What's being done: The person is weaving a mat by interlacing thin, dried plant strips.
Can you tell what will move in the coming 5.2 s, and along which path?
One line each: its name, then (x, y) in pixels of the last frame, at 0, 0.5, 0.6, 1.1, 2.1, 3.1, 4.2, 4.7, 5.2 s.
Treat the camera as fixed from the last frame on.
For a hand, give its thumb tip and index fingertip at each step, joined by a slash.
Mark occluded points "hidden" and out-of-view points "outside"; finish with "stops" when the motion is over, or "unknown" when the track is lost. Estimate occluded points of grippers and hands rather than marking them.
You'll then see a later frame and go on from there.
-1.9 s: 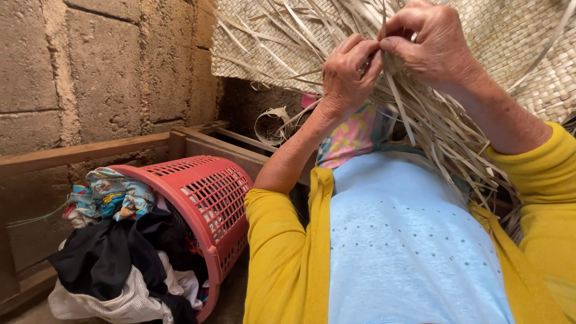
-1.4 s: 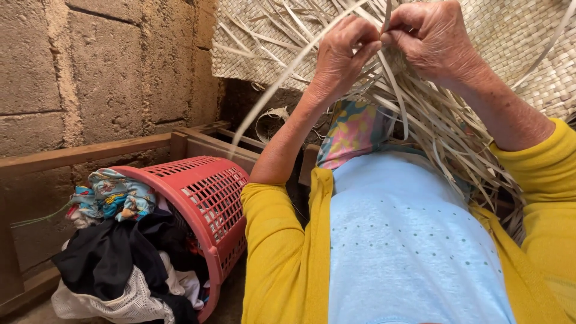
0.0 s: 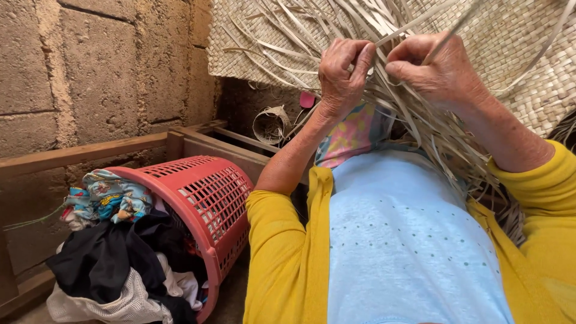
left hand: (373, 48)/(371, 52) (373, 51)/(371, 51) (366, 50)/(366, 53) (372, 52)/(372, 48) (373, 50)/(372, 47) (372, 49)/(368, 53) (381, 49)/(377, 50) (374, 38)/(374, 53) (384, 40)/(374, 50)
right hand: (390, 69)/(387, 67) (393, 49)/(377, 38) (395, 59)/(379, 55) (388, 48)/(369, 37) (379, 31)/(376, 30) (395, 62)/(405, 66) (395, 47)/(381, 37) (392, 60)/(397, 61) (467, 124)/(395, 130)

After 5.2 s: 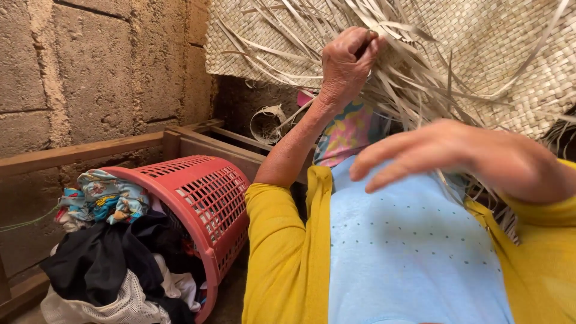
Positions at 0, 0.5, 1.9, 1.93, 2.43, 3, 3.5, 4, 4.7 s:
woven mat with loose strip ends: (392, 50) (388, 51) (381, 49) (381, 49) (386, 60) (380, 67) (381, 58) (391, 49) (391, 49)
left hand: (382, 39)/(373, 50) (371, 32)/(371, 39) (364, 59)/(366, 56) (365, 58)/(367, 53) (377, 42)/(393, 27) (370, 37)/(382, 28) outside (336, 22)/(333, 23) (384, 53)/(378, 31)
right hand: (468, 125)/(395, 130) (397, 74)/(413, 88) (379, 70)/(398, 62) (378, 73)/(396, 65) (378, 48)/(377, 46) (371, 53)/(373, 50) (372, 62)/(371, 56) (387, 54)/(394, 30) (549, 10)/(558, 37)

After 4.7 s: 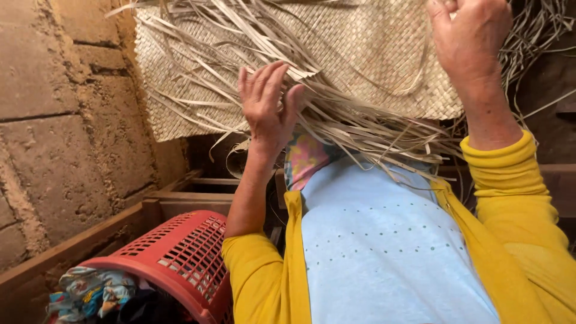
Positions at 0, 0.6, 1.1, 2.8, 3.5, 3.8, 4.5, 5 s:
long dried plant strip: (425, 54) (419, 42) (332, 103) (328, 88) (314, 102) (308, 104) (282, 96) (296, 97)
left hand: (299, 82)/(287, 66) (279, 88)/(276, 84) (315, 105)/(318, 94) (316, 106)/(313, 96) (313, 107)/(309, 100) (303, 110)/(301, 110) (201, 176)/(207, 181) (306, 105)/(302, 96)
right hand: outside/(443, 19) (419, 26)/(419, 24) (355, 106)/(350, 108) (400, 39)/(403, 43) (323, 110)/(294, 70) (320, 100)/(313, 98) (361, 21)/(357, 31) (321, 93)/(317, 97)

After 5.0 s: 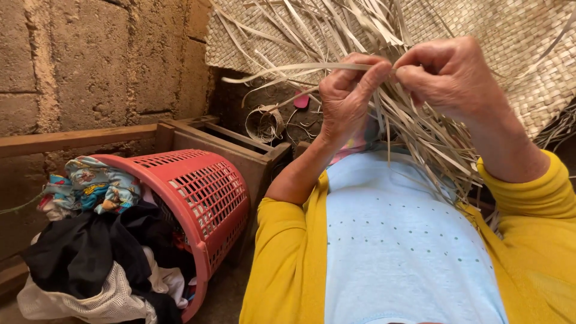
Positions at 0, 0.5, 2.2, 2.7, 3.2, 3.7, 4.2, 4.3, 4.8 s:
long dried plant strip: (373, 67) (351, 71) (386, 93) (404, 75) (394, 91) (480, 70) (404, 82) (397, 71) (403, 76)
left hand: (385, 78)/(384, 67) (298, 84)/(301, 83) (344, 76)/(347, 79) (346, 88)/(349, 90) (350, 80)/(352, 87) (297, 62)/(295, 51) (334, 72)/(334, 59) (336, 66)/(339, 53) (371, 60)/(372, 55)
right hand: (401, 73)/(395, 76) (445, 33)/(436, 37) (449, 108)/(436, 110) unknown

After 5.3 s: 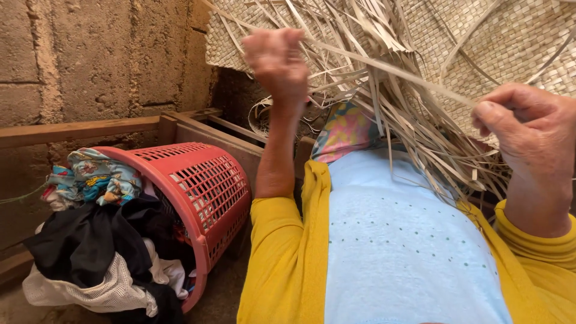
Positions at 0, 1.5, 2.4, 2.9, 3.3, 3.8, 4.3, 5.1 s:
long dried plant strip: (378, 65) hidden (411, 47) (394, 41) (388, 72) (393, 83) (398, 55) (396, 92)
left hand: (297, 28)/(302, 41) (321, 19)/outside (359, 79)/(357, 87) (362, 65)/(361, 70) (367, 76)/(371, 82) (372, 83)/(377, 80) (372, 66)/(372, 66) (384, 99)/(388, 102)
right hand: (480, 106)/(479, 107) (420, 114)/(418, 118) outside (403, 79)/(413, 83) (407, 81)/(397, 76) (425, 87)/(419, 82) (436, 49)/(429, 50) (402, 96)/(400, 89)

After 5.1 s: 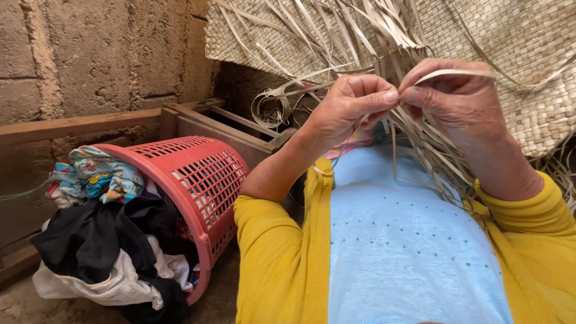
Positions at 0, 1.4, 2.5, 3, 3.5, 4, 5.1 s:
woven mat with loose strip ends: (400, 50) (403, 50) (392, 52) (391, 55) (390, 59) (391, 54) (403, 55)
long dried plant strip: (403, 90) (384, 57) (414, 20) (433, 96) (450, 114) (449, 77) (392, 15)
left hand: (390, 98)/(394, 100) (379, 55)/(379, 46) (375, 38)/(374, 37) (379, 38)/(375, 40) (379, 44)/(383, 42) (382, 44)/(379, 53) (389, 43)/(382, 52)
right hand: (410, 95)/(408, 87) (394, 77)/(402, 71) (381, 39)/(378, 27) (390, 37)/(388, 28) (388, 59)/(386, 54) (399, 55)/(400, 55) (408, 25)/(414, 24)

